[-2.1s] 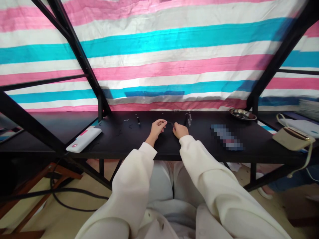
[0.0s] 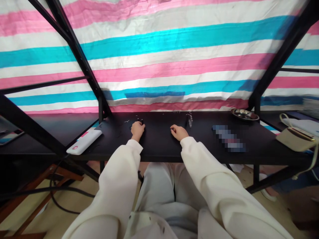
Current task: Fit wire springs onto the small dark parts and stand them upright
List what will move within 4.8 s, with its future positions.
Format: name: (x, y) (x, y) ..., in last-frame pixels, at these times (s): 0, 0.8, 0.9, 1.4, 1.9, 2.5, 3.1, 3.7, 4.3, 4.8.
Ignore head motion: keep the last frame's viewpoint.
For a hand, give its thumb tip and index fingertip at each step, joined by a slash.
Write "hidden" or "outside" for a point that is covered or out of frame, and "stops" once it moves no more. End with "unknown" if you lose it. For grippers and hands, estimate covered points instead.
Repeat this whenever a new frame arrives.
small dark cylindrical part: hidden hidden hidden hidden hidden hidden (190, 123) (175, 125) stops
left hand: (144, 125)/(143, 125) (144, 124)/(142, 126) (145, 125)/(142, 126) (176, 130)/(178, 123) (185, 125)/(183, 123) (167, 125)/(166, 125) (167, 125)/(165, 126) (167, 124)/(165, 125) (167, 124)/(166, 125) (170, 126)/(169, 127)
right hand: (172, 131)/(170, 129) (173, 130)/(171, 129) (173, 130)/(172, 129) (191, 122)/(197, 119) (188, 125)/(194, 121) (190, 125)/(192, 124) (190, 127)/(191, 125) (177, 128)/(176, 127) (177, 128)/(175, 126) (176, 128)/(174, 126)

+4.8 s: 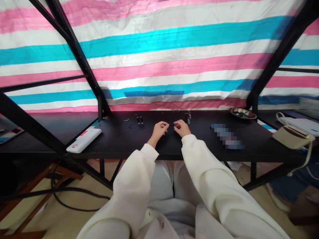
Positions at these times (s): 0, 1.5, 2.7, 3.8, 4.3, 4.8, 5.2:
small dark cylindrical part: (174, 125) (148, 120) (145, 119) stops
small dark cylindrical part: hidden hidden hidden hidden hidden (188, 122) (177, 123)
thin wire spring: hidden hidden hidden (180, 121) (168, 121) (169, 122) (171, 122)
left hand: (170, 125)/(168, 126) (150, 123)/(149, 123) (148, 123)/(146, 124) (179, 123)/(178, 122) (167, 123)/(166, 123) (167, 123)/(166, 123) (169, 124)/(168, 124)
right hand: (175, 127)/(173, 124) (170, 129)/(169, 126) (179, 121)/(178, 121) (188, 125)/(190, 122) (189, 124)/(191, 123) (186, 125)/(186, 125) (176, 128)/(177, 128)

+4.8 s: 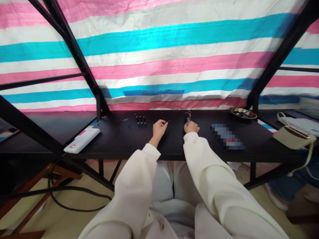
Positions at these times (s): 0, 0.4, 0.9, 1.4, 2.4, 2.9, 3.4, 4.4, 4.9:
small dark cylindrical part: (188, 121) (176, 123) (176, 123) (177, 125) (174, 125) (174, 125) (174, 125) stops
left hand: (167, 123)/(166, 123) (169, 124)/(168, 123) (169, 123)/(169, 123) (171, 124)/(171, 120) (170, 127)/(169, 117) (170, 127)/(170, 118) (171, 125)/(170, 118) (171, 126)/(170, 126) (172, 125)/(170, 125)
right hand: (186, 125)/(186, 125) (176, 128)/(177, 128) (177, 128)/(177, 128) (178, 127)/(179, 127) (175, 125)/(176, 126) (175, 125)/(176, 126) (174, 126)/(176, 127) (174, 127)/(173, 125) (173, 127)/(171, 125)

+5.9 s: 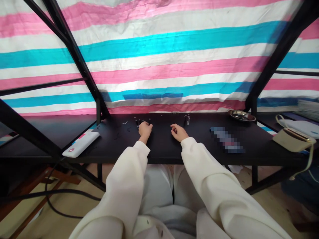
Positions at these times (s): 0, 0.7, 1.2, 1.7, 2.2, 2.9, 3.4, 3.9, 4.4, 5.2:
small dark cylindrical part: hidden hidden hidden hidden hidden hidden hidden (188, 123) (174, 125) (174, 129)
left hand: (151, 126)/(149, 125) (149, 126)/(148, 127) (148, 127)/(147, 127) (171, 133)/(171, 132) (182, 126)/(186, 119) (170, 127)/(170, 127) (168, 127)/(168, 128) (168, 127)/(167, 128) (168, 126)/(167, 126) (168, 125)/(168, 124)
right hand: (172, 132)/(170, 127) (173, 132)/(170, 128) (179, 125)/(178, 125) (188, 125)/(190, 123) (187, 125)/(189, 124) (187, 125)/(189, 124) (188, 125)/(189, 125) (187, 127)/(188, 127) (175, 130)/(175, 130) (175, 130)/(175, 130)

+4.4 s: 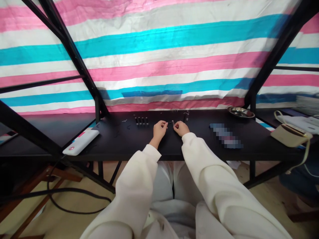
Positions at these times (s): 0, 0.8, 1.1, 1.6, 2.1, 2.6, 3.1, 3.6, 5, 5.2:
small dark cylindrical part: (173, 123) (174, 126) (172, 125) (170, 126) (155, 120) (151, 120) stops
small dark cylindrical part: (186, 118) (186, 118) (186, 118) (186, 118) (186, 118) (186, 118) (186, 118) (184, 117) (169, 126) (170, 125)
left hand: (167, 123)/(167, 124) (168, 123)/(167, 121) (170, 124)/(169, 123) (171, 124)/(170, 126) (157, 123)/(155, 124) (153, 124)/(151, 125) (162, 126)/(160, 128) (171, 128)/(170, 131) (168, 126)/(168, 125) (166, 124)/(166, 123)
right hand: (174, 128)/(175, 127) (175, 127)/(175, 127) (173, 127)/(173, 127) (171, 126)/(172, 127) (172, 127)/(171, 125) (174, 127)/(172, 127) (183, 124)/(189, 123) (181, 120)/(186, 119) (169, 130)/(170, 130) (170, 128)/(170, 128)

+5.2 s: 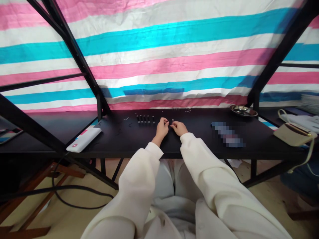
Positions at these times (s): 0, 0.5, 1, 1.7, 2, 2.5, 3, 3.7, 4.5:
small dark cylindrical part: (172, 123) (171, 123) (171, 124) (171, 125) (171, 125) (170, 124) (171, 124) (159, 119) (159, 120)
left hand: (167, 122)/(167, 121) (165, 119)/(164, 118) (166, 120)/(166, 118) (170, 122)/(170, 124) (169, 122)/(170, 124) (168, 122)/(169, 124) (172, 121)/(169, 121) (161, 121)/(160, 122) (162, 125)/(161, 126)
right hand: (171, 126)/(171, 126) (172, 126)/(172, 127) (172, 127)/(172, 127) (172, 126)/(172, 125) (172, 127)/(172, 125) (171, 127)/(170, 124) (171, 125)/(171, 124) (172, 128)/(169, 123) (177, 126)/(176, 121)

